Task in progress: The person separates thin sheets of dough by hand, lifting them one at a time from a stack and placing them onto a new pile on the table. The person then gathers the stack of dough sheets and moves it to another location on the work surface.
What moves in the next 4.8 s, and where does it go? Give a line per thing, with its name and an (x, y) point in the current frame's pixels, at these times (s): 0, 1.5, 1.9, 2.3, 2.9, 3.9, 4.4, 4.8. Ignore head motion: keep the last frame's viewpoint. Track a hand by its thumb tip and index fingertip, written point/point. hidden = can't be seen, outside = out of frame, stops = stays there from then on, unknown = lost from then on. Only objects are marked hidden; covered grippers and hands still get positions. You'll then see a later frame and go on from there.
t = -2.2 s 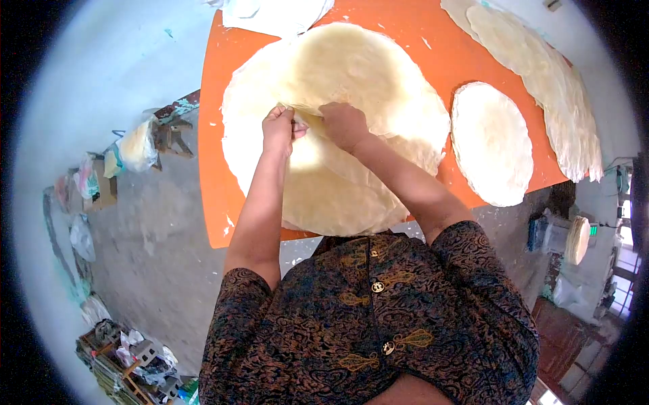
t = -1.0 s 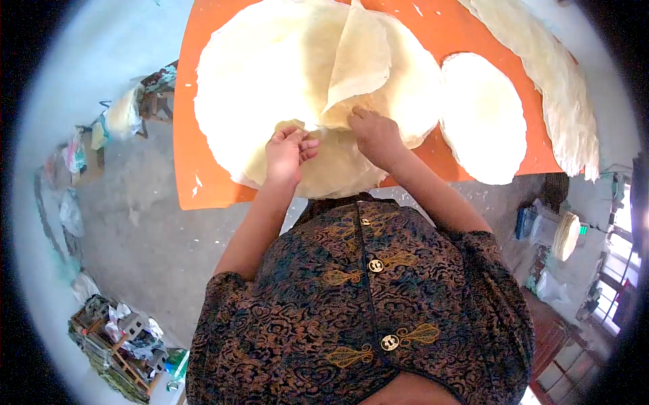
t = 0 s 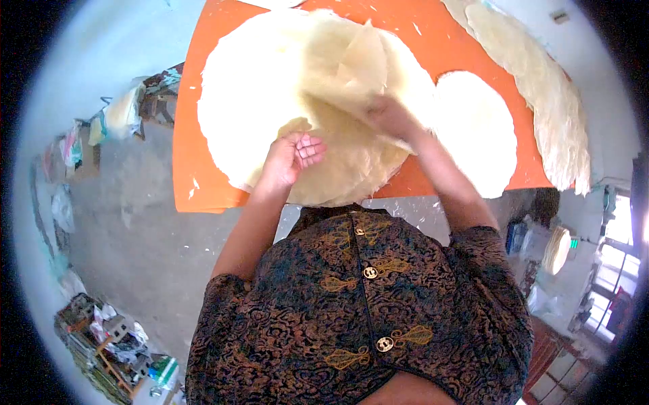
bunch of thin round dough sheets: (365, 79) (321, 111) (319, 112) (319, 113) (351, 9) (271, 63) (264, 61) (307, 61)
left hand: (298, 132)/(309, 136) (261, 188)/(259, 191) (252, 183)/(251, 187) (246, 176)/(246, 176) (261, 160)/(270, 159) (228, 119)/(224, 124) (222, 109)/(226, 109) unknown
right hand: (369, 113)/(365, 102) (303, 166)/(288, 159) (296, 176)/(281, 168) (295, 190)/(285, 171) outside (260, 108)/(258, 108) (256, 113)/(256, 102) unknown

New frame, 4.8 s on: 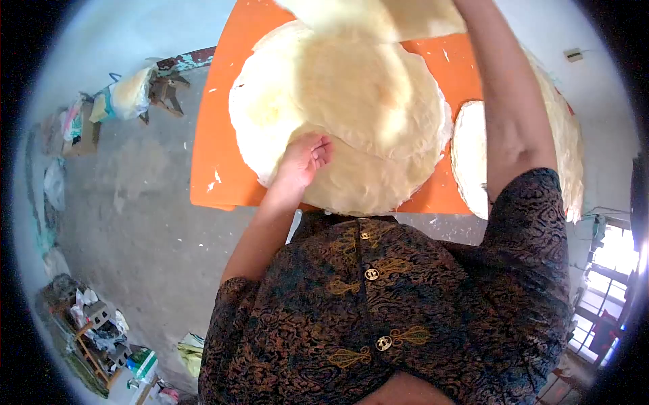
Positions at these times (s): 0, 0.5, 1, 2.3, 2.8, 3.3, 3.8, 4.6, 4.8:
bunch of thin round dough sheets: (358, 73) (404, 88) (408, 92) (393, 76) (401, 33) (363, 66) (349, 70) (377, 108) (377, 113)

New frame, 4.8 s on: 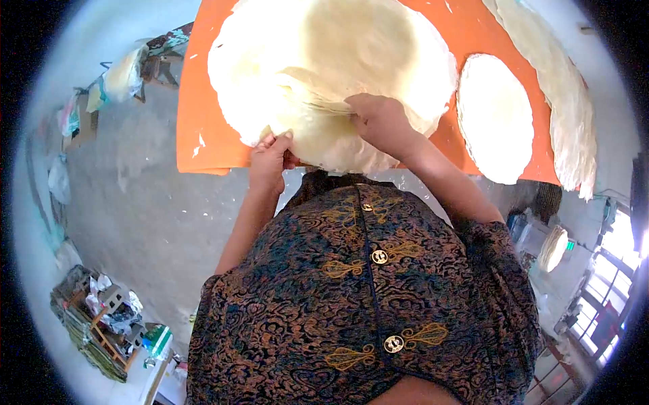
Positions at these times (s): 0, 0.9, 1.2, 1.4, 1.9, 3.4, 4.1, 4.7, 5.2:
bunch of thin round dough sheets: (365, 56) (332, 55) outside outside (372, 6) (360, 29) (370, 23) outside (375, 38)
thin dough sheet with browned spot: hidden hidden hidden hidden hidden hidden (284, 77) (288, 43) (214, 102)
left hand: (290, 132)/(290, 137) (287, 115)/(302, 111) (237, 108)/(241, 109) (220, 96)/(221, 98) (302, 80)/(292, 83) (301, 75)/(297, 74) (222, 59)/(209, 62) (211, 47)/(215, 44) (143, 138)/(147, 133)
right hand: (357, 117)/(348, 105) (343, 136)/(349, 123) outside outside (418, 2)/(424, 1) (333, 89)/(334, 74) (361, 60)/(360, 58) outside (348, 87)/(347, 84)

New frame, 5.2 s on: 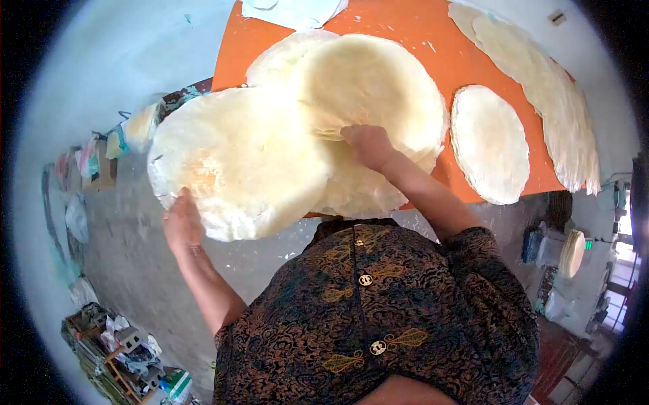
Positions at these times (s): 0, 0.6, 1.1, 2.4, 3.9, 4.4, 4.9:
bunch of thin round dough sheets: (370, 96) (390, 113) (395, 113) (396, 113) (361, 131) (365, 129) (443, 129)
thin dough sheet with browned spot: (240, 162) (302, 32) (506, 127) (495, 146) stops
left hand: (181, 191)/(183, 187) (313, 1)/(301, 4) (502, 148)/(509, 144) (504, 202)/(509, 188) (311, 153)/(318, 150) (306, 148)/(313, 147) (374, 108)/(372, 106)
right hand: (353, 143)/(352, 140) (350, 170)/(351, 167) (365, 176)/(363, 172) (386, 190)/(385, 186) (423, 135)/(419, 133) (428, 125)/(418, 126) (488, 101)/(482, 100)

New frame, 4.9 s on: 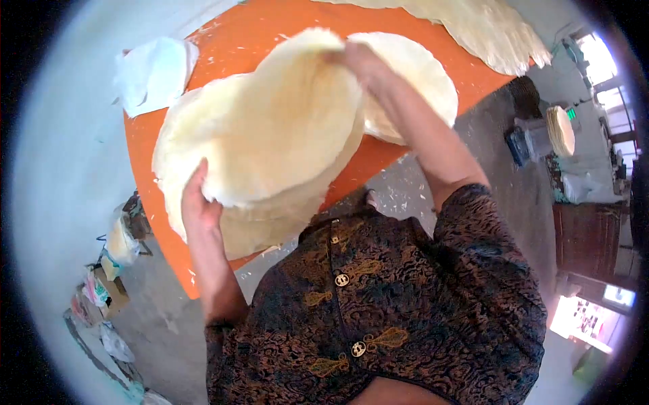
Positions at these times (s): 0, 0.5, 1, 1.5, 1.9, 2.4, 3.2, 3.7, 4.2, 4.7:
bunch of thin round dough sheets: (286, 124) (400, 86) (405, 86) (413, 80) (406, 81) (409, 81) (403, 76) (403, 76) (400, 93) (392, 86)
left hand: (206, 160)/(215, 152) (354, 90)/(351, 91) (350, 89)/(349, 94) (357, 92)/(339, 100) (355, 93)/(332, 100) (364, 90)/(336, 98) (423, 127)/(411, 103) (412, 118)/(400, 98) (351, 82)/(327, 75) (353, 111)/(345, 112)
right hand: (324, 57)/(324, 58) (451, 78)/(446, 80) (452, 92)/(444, 94) (453, 93)/(458, 82) (431, 111)/(435, 96) (432, 109)/(436, 94) (362, 53)/(361, 37) (388, 52)/(388, 37) (426, 70)/(430, 54) (424, 146)/(414, 109)

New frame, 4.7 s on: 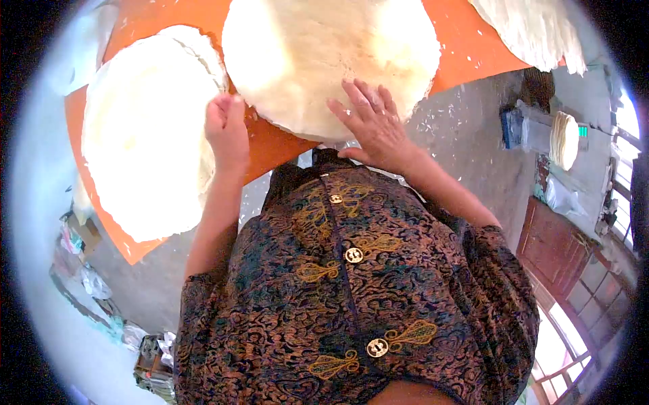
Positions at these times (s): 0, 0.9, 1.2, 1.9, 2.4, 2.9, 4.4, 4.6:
thin round pale dough sheet: (150, 137) (150, 137) (150, 137) (150, 137) (146, 147) (145, 142) (110, 127) (136, 125)
left hand: (239, 97)/(234, 94) (280, 115)/(285, 116) (283, 111)/(283, 112) (248, 151)/(254, 150) (155, 227)/(157, 222) (145, 207)/(152, 206) (146, 208)/(156, 202) (141, 219)/(146, 213)
right hand: (346, 147)/(336, 95) (347, 127)/(336, 99) (347, 123)/(337, 96) (313, 148)/(298, 115) (180, 211)/(155, 197) (172, 211)/(152, 198) (84, 193)/(79, 192) (148, 192)/(139, 191)

